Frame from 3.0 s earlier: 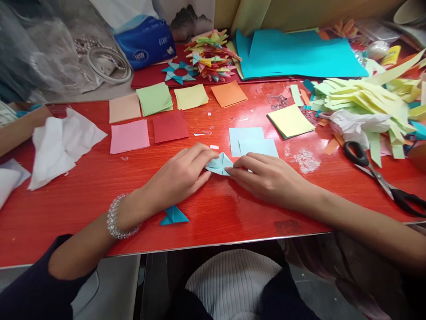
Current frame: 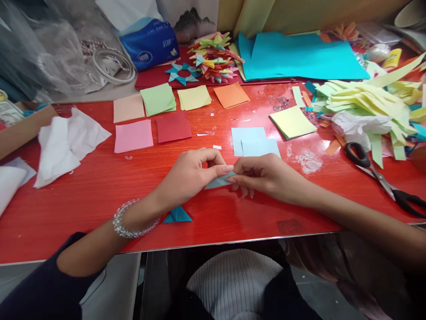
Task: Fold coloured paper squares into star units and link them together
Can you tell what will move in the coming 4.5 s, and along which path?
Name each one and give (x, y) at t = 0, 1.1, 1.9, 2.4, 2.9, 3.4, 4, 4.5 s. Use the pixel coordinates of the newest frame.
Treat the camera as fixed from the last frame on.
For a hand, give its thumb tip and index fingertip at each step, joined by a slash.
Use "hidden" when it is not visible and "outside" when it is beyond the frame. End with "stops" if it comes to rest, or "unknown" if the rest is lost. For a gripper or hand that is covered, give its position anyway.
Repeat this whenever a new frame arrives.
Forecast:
light blue folded paper unit: (221, 180) (260, 121) (226, 162) (230, 165) stops
left hand: (233, 166)/(224, 177) (202, 153)/(195, 159) (205, 177)/(195, 164) (225, 171)/(220, 162) (226, 168)/(221, 161) (226, 169)/(229, 165) (229, 169)/(226, 168) (231, 169)/(225, 169)
right hand: (228, 182)/(237, 187) (268, 125)/(267, 143) (235, 165)/(226, 141) (243, 166)/(232, 155) (242, 166)/(238, 154) (243, 167)/(241, 163) (237, 172)/(237, 168) (237, 173)/(241, 172)

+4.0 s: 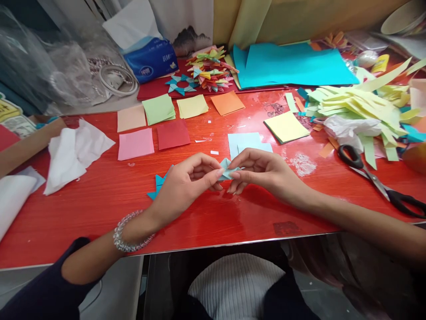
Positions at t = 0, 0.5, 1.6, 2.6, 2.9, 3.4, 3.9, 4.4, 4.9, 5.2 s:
light blue folded paper unit: (227, 170) (226, 171) (228, 172) (230, 175) (228, 175) (227, 178) (228, 178) (224, 182) (224, 183) (231, 180)
left hand: (224, 173)/(222, 173) (227, 173)/(221, 174) (225, 171)/(222, 163) (227, 169)/(226, 182) (229, 175)/(226, 183) (228, 187)/(227, 183) (230, 177)/(227, 177) (228, 174)/(221, 188) (229, 174)/(220, 187) (231, 184)/(237, 174)
right hand: (231, 176)/(232, 172) (231, 177)/(236, 176) (230, 176)/(224, 179) (229, 177)/(236, 191) (229, 180)/(234, 191) (230, 176)/(231, 184) (224, 187)/(232, 196) (223, 195)/(228, 208) (227, 199)/(228, 210) (229, 192)/(231, 207)

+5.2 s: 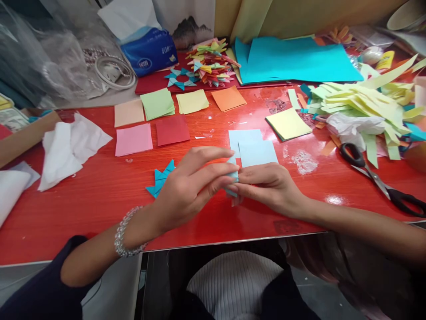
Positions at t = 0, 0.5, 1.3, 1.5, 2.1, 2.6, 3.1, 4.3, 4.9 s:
light blue folded paper unit: (232, 177) (220, 169) (223, 174) (224, 175) (227, 185) (226, 187) (232, 187) (225, 173) (231, 182)
left hand: (232, 181)/(239, 171) (225, 175)/(229, 168) (227, 171)/(224, 182) (228, 171)/(225, 180) (231, 182)/(225, 189) (226, 166)/(234, 177) (225, 176)/(228, 178) (224, 173)/(222, 174) (233, 179)/(229, 173)
right hand: (230, 190)/(232, 205) (235, 169)/(232, 177) (223, 189)/(232, 202) (225, 190)/(232, 200) (226, 198)/(237, 211) (231, 201)/(246, 213) (233, 182)/(237, 195) (228, 178)/(231, 184) (225, 196)/(233, 201)

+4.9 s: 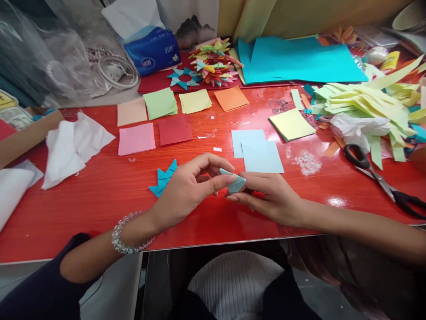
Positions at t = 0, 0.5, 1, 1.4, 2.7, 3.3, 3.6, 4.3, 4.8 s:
light blue folded paper unit: (235, 182) (174, 139) (208, 157) (213, 163) (214, 161) (227, 150) (230, 151) (231, 153) (233, 155)
chain of linked teal and light blue star units: (162, 181) (162, 181) (162, 181) (162, 181) (165, 190) (187, 170) stops
left hand: (237, 179)/(233, 174) (184, 130)/(183, 139) (208, 160)/(208, 157) (208, 148)/(216, 147) (185, 177)/(177, 171) (201, 151)/(204, 153) stops
right hand: (228, 196)/(236, 202) (226, 184)/(218, 186) (207, 168)/(197, 165) (208, 161)/(210, 160) (211, 163)/(212, 161) (221, 157)/(221, 152) (228, 156)/(223, 152) (228, 158)/(223, 154) (229, 161)/(223, 157)

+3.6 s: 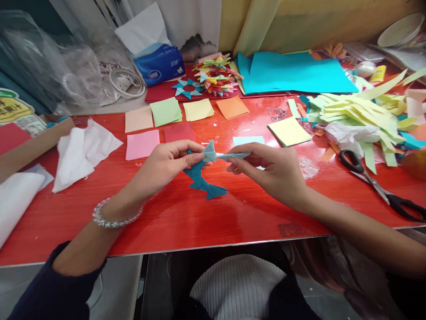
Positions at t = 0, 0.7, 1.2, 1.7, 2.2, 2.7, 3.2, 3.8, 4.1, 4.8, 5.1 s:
light blue folded paper unit: (234, 156) (235, 158) (237, 160) (238, 161) (240, 164) (240, 166) (239, 167) (238, 164) (239, 167) (237, 170) (238, 171)
chain of linked teal and light blue star units: (196, 172) (197, 172) (197, 172) (199, 172) (200, 172) (201, 172) (199, 172) (199, 177) (199, 182) (204, 185) (203, 183)
left hand: (208, 155)/(210, 156) (208, 156)/(210, 156) (208, 155)/(212, 156) (207, 158)/(211, 156) (207, 158)/(211, 155) (207, 158)/(212, 155) (206, 158)/(212, 154) (207, 163)/(218, 158) (208, 165)/(219, 162) (214, 172)/(221, 167) (211, 167)/(218, 163)
right hand: (232, 160)/(227, 157) (232, 163)/(227, 159) (233, 165)/(227, 162) (239, 164)/(229, 164) (239, 167)/(228, 167) (236, 171)/(224, 168) (235, 171)/(225, 169) (235, 169)/(229, 162) (234, 170)/(227, 168) (235, 172)/(228, 171) (236, 173)/(227, 172)

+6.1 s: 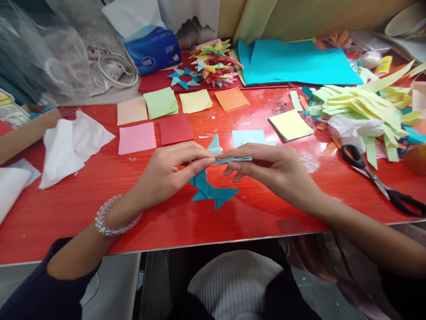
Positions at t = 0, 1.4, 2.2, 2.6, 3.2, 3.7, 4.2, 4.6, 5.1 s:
light blue folded paper unit: (232, 160) (225, 170) (244, 155) (248, 154) (244, 159) (241, 167) (241, 159) (245, 164) (237, 162)
chain of linked teal and light blue star units: (201, 181) (197, 188) (198, 170) stops
left hand: (212, 163)/(219, 163) (213, 170)/(217, 176) (211, 162)/(198, 150) (208, 163)/(198, 150) (210, 163)/(201, 152) (209, 163)/(204, 151) (208, 165)/(207, 153) (207, 166)/(207, 153) (206, 166)/(203, 153)
right hand: (230, 166)/(216, 160) (228, 178)/(211, 176) (238, 161)/(225, 153) (242, 159)/(227, 156) (241, 163)/(224, 158) (246, 168)/(218, 167) (240, 163)/(221, 159) (243, 165)/(222, 159) (236, 167)/(223, 167)

